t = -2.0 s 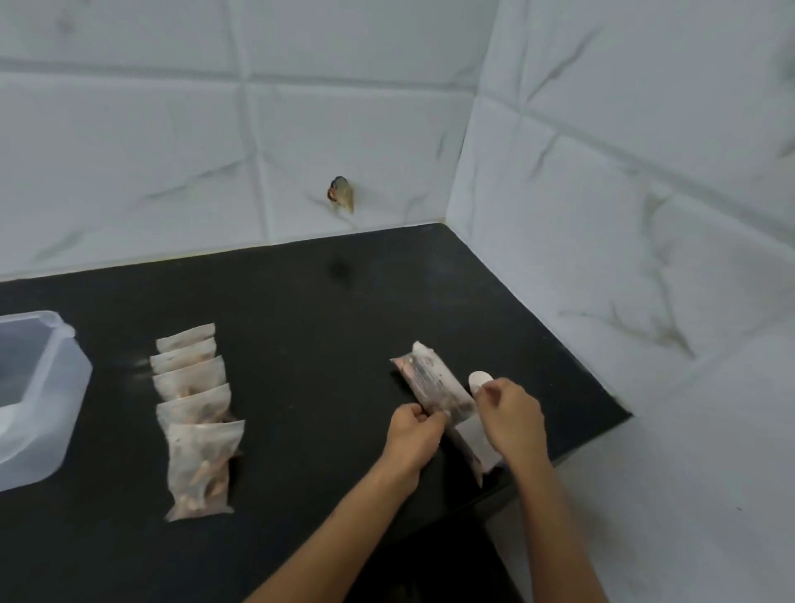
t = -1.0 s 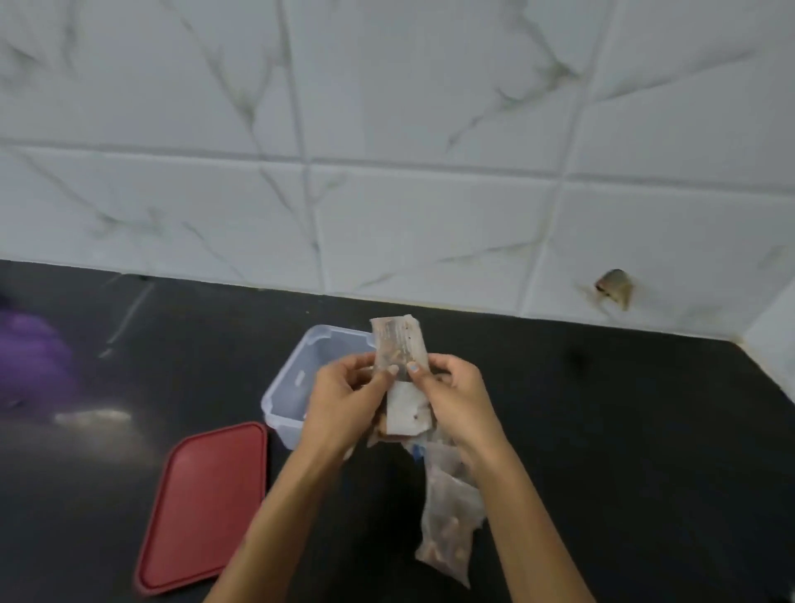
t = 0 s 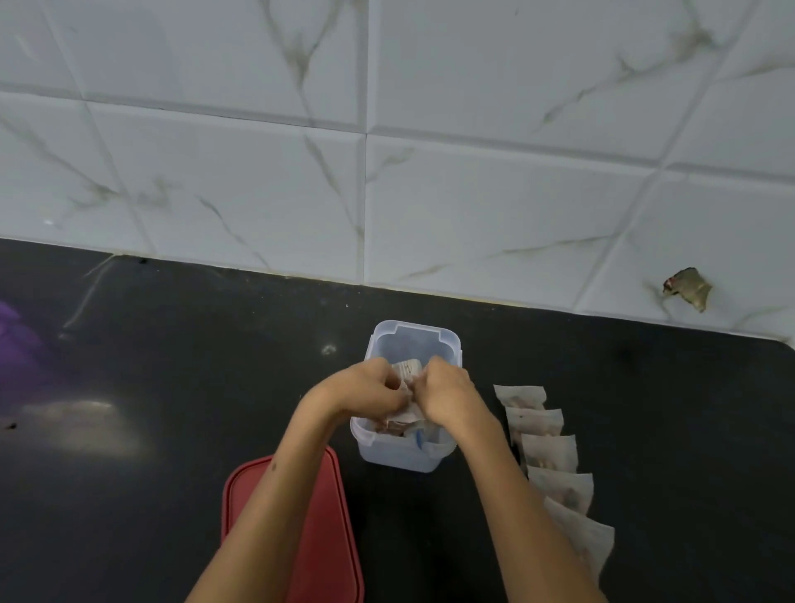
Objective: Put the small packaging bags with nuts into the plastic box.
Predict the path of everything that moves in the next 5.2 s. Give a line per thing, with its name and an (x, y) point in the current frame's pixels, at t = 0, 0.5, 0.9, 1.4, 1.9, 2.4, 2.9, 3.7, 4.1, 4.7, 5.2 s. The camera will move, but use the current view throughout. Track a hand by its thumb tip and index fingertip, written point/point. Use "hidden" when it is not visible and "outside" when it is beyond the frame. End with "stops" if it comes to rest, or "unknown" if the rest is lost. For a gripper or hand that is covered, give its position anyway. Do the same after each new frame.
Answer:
printed nut packet: (407, 404) (408, 401) (408, 395) (413, 417) (425, 417) stops
pair of small translucent nut bags: (578, 525) (578, 525) (578, 525) (578, 525) (574, 557) (581, 539) (584, 532) (580, 528) (485, 393) (411, 356) (413, 361)
left hand: (394, 403)/(389, 420) (400, 427)/(405, 414) (398, 424)/(403, 410) (406, 394)/(412, 392) (571, 541)/(539, 517) (571, 544)/(563, 547) (572, 514)/(565, 522) (548, 500)/(531, 478) (461, 388)/(445, 355) (402, 365)/(401, 374) (406, 373)/(410, 378)
right hand: (411, 380)/(417, 375) (413, 411)/(414, 392) (420, 403)/(419, 399) (431, 394)/(425, 387) (582, 544)/(614, 546) (597, 539)/(607, 538) (596, 521)/(600, 515) (585, 511)/(578, 507) (498, 366)/(517, 357) (424, 361)/(417, 362) (421, 371)/(427, 371)

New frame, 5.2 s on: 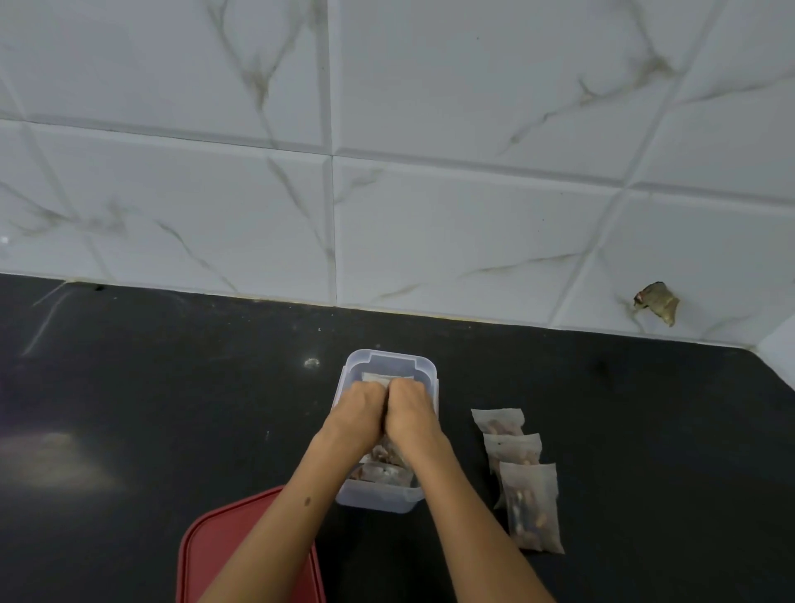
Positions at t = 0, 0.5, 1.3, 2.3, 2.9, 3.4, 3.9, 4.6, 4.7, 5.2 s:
pair of small translucent nut bags: (386, 392) (402, 409) (402, 409) (402, 409) (402, 409) (402, 409) (402, 409) hidden hidden hidden
pair of small translucent nut bags: (528, 497) (528, 497) (534, 482) (402, 424) (379, 434) (388, 453) stops
small translucent nut bag: (499, 421) (499, 421) (499, 421) (499, 421) (499, 421) (510, 441) (503, 427) (389, 396) (390, 397) (384, 412)
left hand: (379, 404)/(384, 408) (455, 430)/(462, 408) (522, 477)/(512, 472) (387, 404)/(384, 405) (372, 447)/(378, 450) (501, 436)/(494, 418) (504, 441)/(492, 422) (378, 401)/(379, 403) (377, 402)/(377, 404) (201, 497)/(184, 492)
right hand: (395, 401)/(402, 400) (499, 416)/(500, 393) (537, 472)/(539, 481) (411, 415)/(407, 403) (388, 432)/(387, 423) (523, 416)/(526, 402) (521, 435)/(515, 418) (411, 386)/(400, 389) (408, 385)/(399, 389) (269, 502)/(278, 474)

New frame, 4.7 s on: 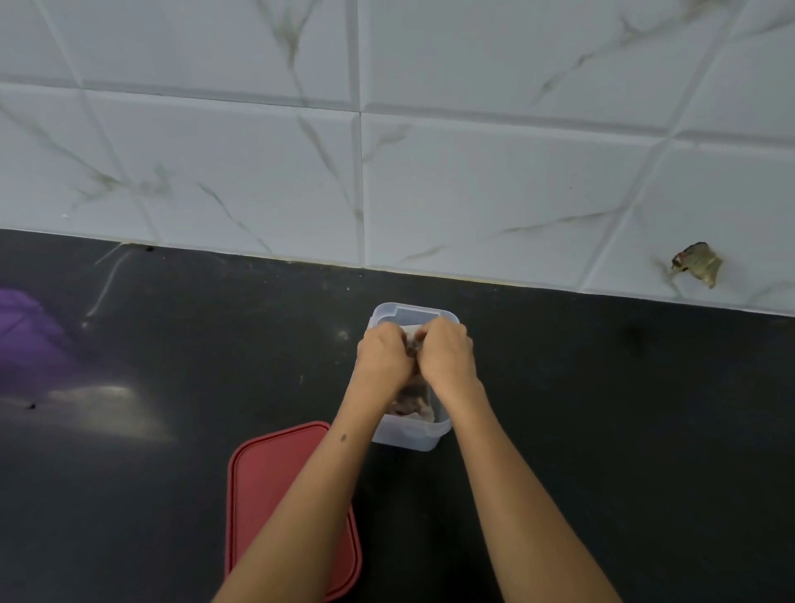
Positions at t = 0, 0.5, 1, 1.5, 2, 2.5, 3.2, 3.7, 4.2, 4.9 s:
red plastic lid: (289, 510) (289, 510) (288, 506) (366, 349) (415, 358) (407, 363) (408, 369) (410, 362) stops
left hand: (401, 349)/(401, 352) (244, 419)/(230, 416) (224, 476)/(231, 488) (357, 325)/(361, 346) (367, 350)/(368, 326) (377, 309)/(364, 313) (402, 288)/(394, 297) (368, 333)/(348, 370) (376, 326)/(346, 363) (392, 289)/(393, 319)
right hand: (431, 334)/(422, 339) (303, 421)/(310, 401) (260, 484)/(316, 454) (394, 334)/(374, 331) (460, 357)/(470, 347) (444, 315)/(486, 310) (443, 298)/(440, 333) (427, 354)/(459, 388) (433, 347)/(458, 383) (452, 304)/(448, 335)

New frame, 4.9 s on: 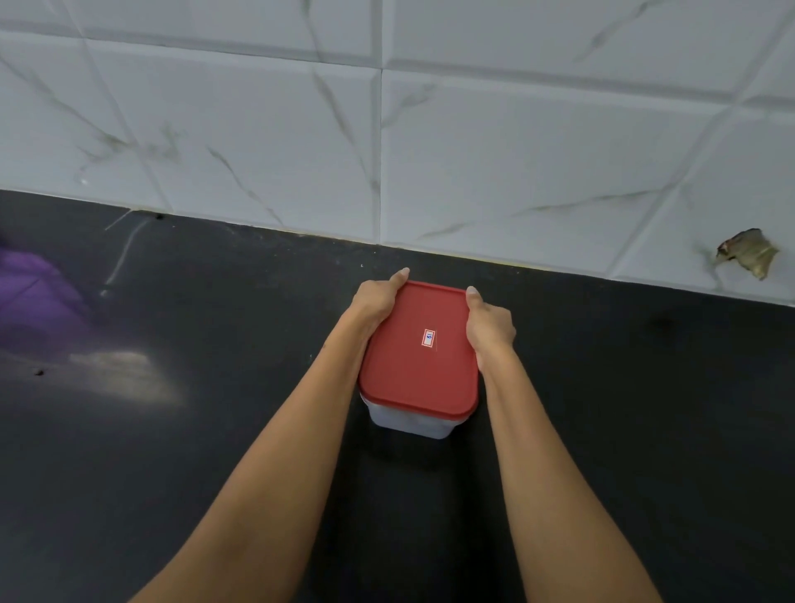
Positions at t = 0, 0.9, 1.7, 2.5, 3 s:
red plastic lid: (422, 347) (495, 377) (546, 408) stops
clear plastic box: (412, 419) (492, 468) (529, 481) stops
white plastic spoon: hidden hidden outside outside (670, 480)
left hand: (409, 267)/(408, 300) (444, 357)/(454, 345) outside outside (645, 462)/(645, 473)
right hand: (473, 287)/(467, 320) (553, 379)/(541, 363) outside outside (629, 471)/(630, 479)

